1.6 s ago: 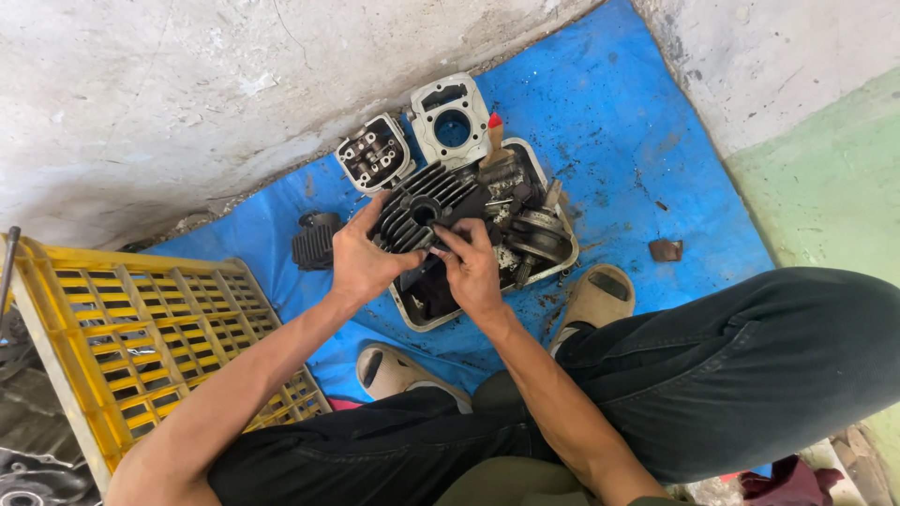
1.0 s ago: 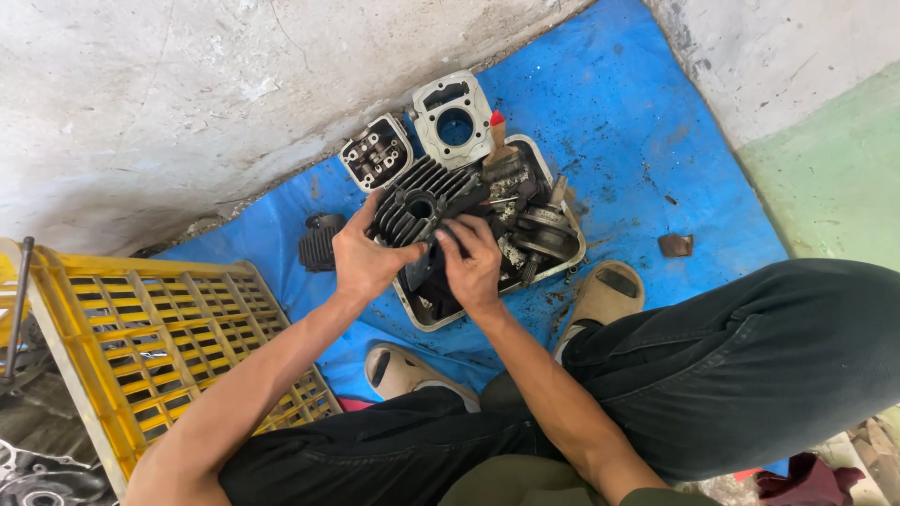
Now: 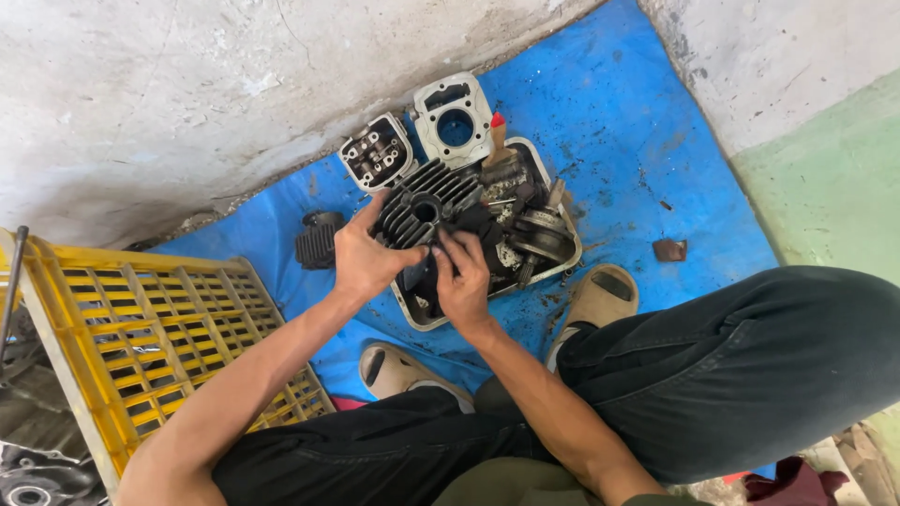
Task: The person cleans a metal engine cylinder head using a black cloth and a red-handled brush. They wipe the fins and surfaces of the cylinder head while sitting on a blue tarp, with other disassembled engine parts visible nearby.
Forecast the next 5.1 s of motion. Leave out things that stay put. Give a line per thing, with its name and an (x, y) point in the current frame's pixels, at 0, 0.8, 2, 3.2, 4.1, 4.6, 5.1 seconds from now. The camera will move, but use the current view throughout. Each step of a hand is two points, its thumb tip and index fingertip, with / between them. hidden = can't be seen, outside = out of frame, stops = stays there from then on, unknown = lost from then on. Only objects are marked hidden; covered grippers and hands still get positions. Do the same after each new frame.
finned metal cylinder head: (427, 208) (429, 219) (426, 235) (413, 244) (422, 246) stops
black cloth: (472, 224) (476, 226) (485, 206) (488, 270) (477, 268) (477, 254) (491, 268)
left hand: (423, 249)/(390, 189) (417, 267)/(398, 200) (411, 277)/(392, 205) (411, 284)/(399, 208) (413, 288)/(410, 212) (409, 286)/(403, 212) (414, 288)/(411, 212)
right hand: (439, 252)/(439, 235) (447, 264)/(443, 242) (460, 176)/(415, 170) (448, 263)/(456, 245) (493, 260)/(438, 248) (478, 245)/(451, 244) (486, 245)/(447, 248)

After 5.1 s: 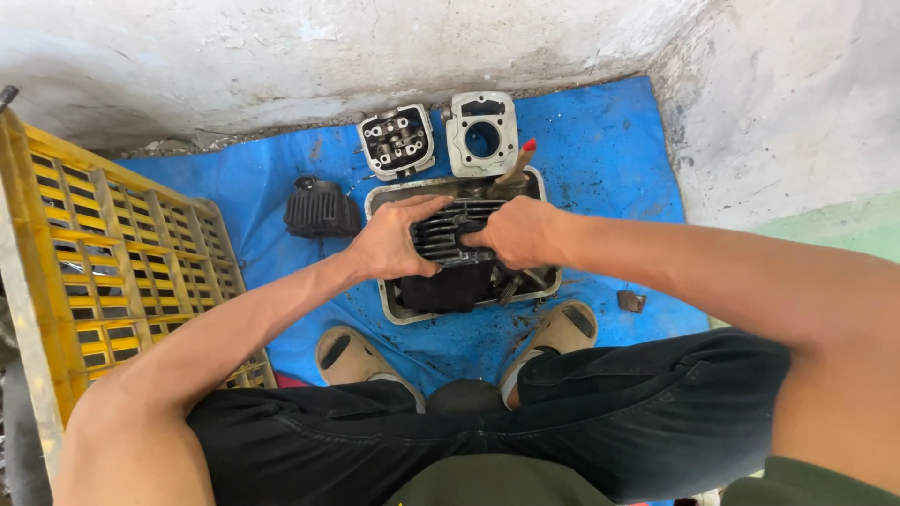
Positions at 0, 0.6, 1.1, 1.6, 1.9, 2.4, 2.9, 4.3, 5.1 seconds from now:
black cloth: (499, 270) (502, 263) (513, 275) (504, 268) (501, 262) (502, 276) (490, 256) (499, 271) (481, 241)
left hand: (433, 270)/(447, 197) (431, 272)/(449, 199) (438, 275)/(456, 202) (432, 274)/(454, 200) (434, 275)/(454, 200) (433, 275)/(455, 201) (432, 272)/(450, 197) (439, 283)/(462, 212) (433, 275)/(455, 205)
right hand: (501, 247)/(461, 242) (490, 245)/(468, 246) (506, 266)/(466, 242) (503, 259)/(488, 247) (510, 258)/(466, 245) (493, 254)/(495, 253) (511, 267)/(465, 241) (524, 297)/(472, 266) (510, 254)/(489, 245)

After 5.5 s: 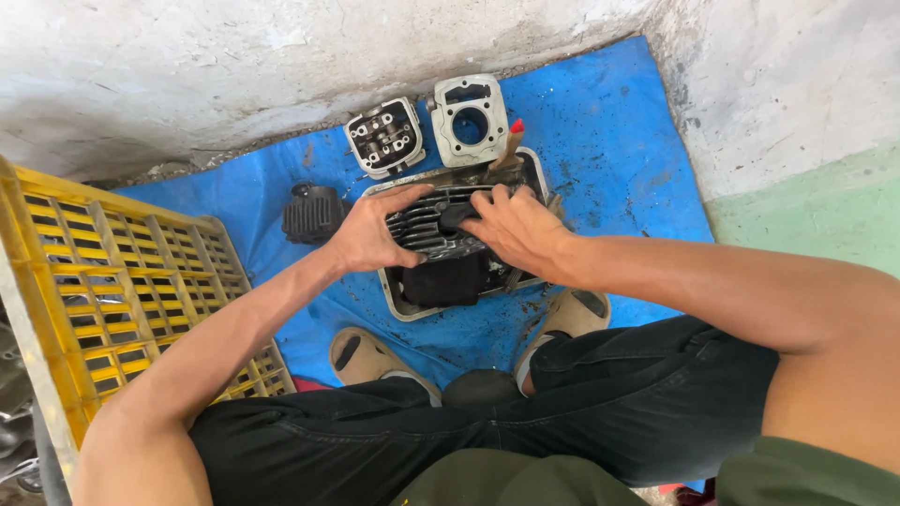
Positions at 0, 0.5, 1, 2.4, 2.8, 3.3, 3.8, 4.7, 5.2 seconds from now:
finned metal cylinder head: (440, 225) (454, 226) (444, 221) (438, 217) (434, 220) (448, 219) stops
black cloth: (458, 218) (533, 220) (487, 212) (489, 220) (486, 232) (535, 219) (535, 216) (600, 172) (540, 198)
left hand: (415, 258)/(428, 185) (425, 260)/(438, 188) (423, 252)/(431, 180) (411, 239)/(434, 171) (414, 246)/(434, 178) stops
right hand: (493, 232)/(460, 216) (535, 222)/(513, 206) (496, 223)/(465, 210) (463, 228)/(450, 220) (458, 236)/(443, 224) (488, 187)/(480, 180) (531, 216)/(518, 200) (570, 193)/(578, 165) (512, 244)/(505, 185)

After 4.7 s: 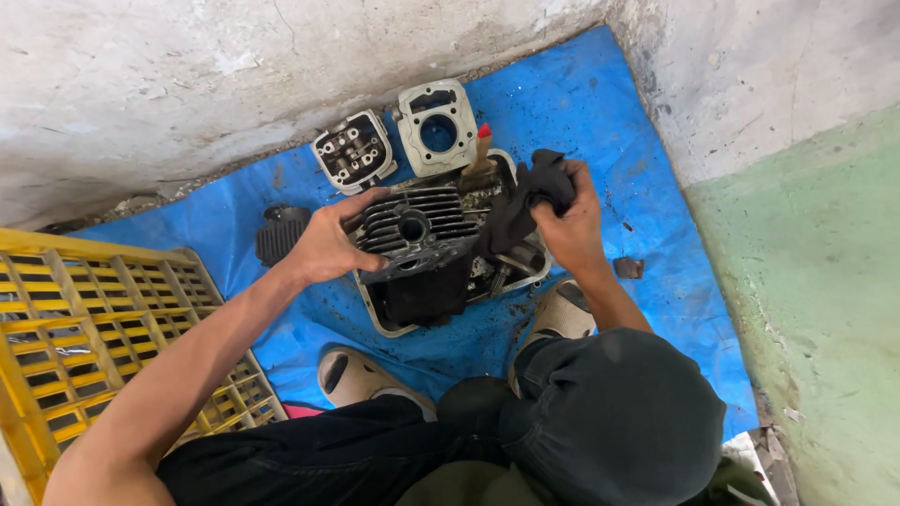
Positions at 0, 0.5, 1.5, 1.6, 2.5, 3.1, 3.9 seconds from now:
finned metal cylinder head: (415, 229) (410, 234) (406, 256) (406, 261) (425, 274) stops
black cloth: (530, 200) (482, 224) (439, 224) stops
left hand: (383, 264)/(390, 191) (378, 268)/(383, 196) (367, 298)/(374, 219) (365, 302)/(378, 218) (388, 312)/(409, 237) stops
right hand: (531, 206)/(536, 177) (483, 257)/(470, 199) (442, 289)/(439, 257) (440, 292)/(440, 259) (439, 316)/(434, 276) (436, 323)/(419, 275) (424, 300)/(416, 260)

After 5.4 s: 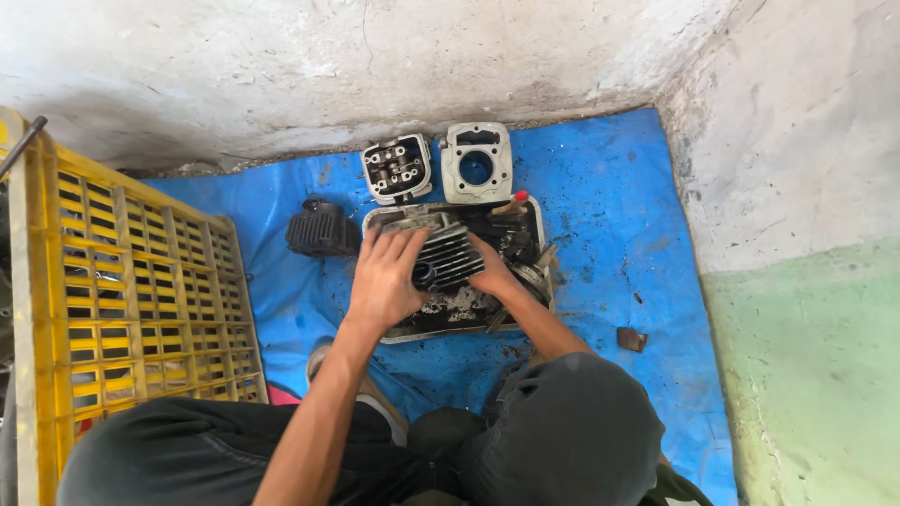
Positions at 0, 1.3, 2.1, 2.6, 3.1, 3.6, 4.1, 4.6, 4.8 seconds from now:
finned metal cylinder head: (440, 259) (411, 244) (417, 245) stops
wooden brush with red-tipped handle: (510, 207) (461, 217) (475, 175) (430, 178) (412, 188) (458, 160) (423, 176) (488, 162) (489, 161)
left hand: (425, 297)/(425, 229) (411, 279)/(379, 219) (409, 284)/(388, 219) (411, 284)/(383, 206) (416, 284)/(379, 202) (413, 283)/(374, 203) (413, 285)/(376, 205) (408, 285)/(369, 208) (408, 285)/(365, 207)
right hand: (450, 262)/(450, 236) (443, 228)/(432, 220) (467, 185)/(460, 170) (421, 204)/(418, 189) (409, 204)/(409, 174) (437, 179)/(440, 149) (406, 205)/(409, 168) (469, 172)/(471, 159) (483, 164)/(484, 143)

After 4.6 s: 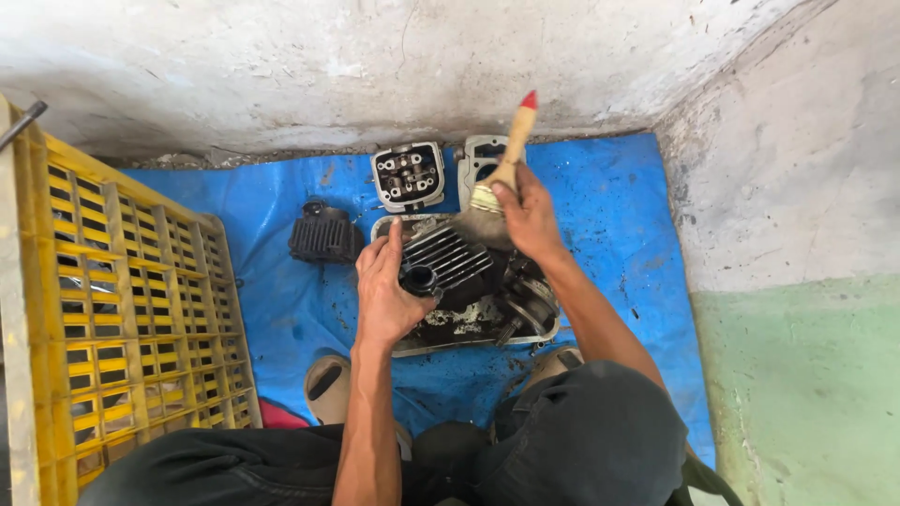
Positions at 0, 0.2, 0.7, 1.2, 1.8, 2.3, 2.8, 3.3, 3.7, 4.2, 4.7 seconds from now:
wooden brush with red-tipped handle: (503, 173) (507, 172) (478, 182) (511, 168) (492, 182) (461, 209) (487, 182) (465, 192) (472, 192) (484, 212) (486, 215)
right hand: (490, 183)/(491, 169) (507, 177)/(507, 154) (469, 216)/(470, 175) (500, 187)/(511, 152) (479, 209)/(490, 168) (462, 233)/(462, 195) (480, 208)/(492, 168) (452, 232)/(464, 186) (462, 217)/(474, 181) (484, 229)/(497, 188) (483, 233)/(482, 210)

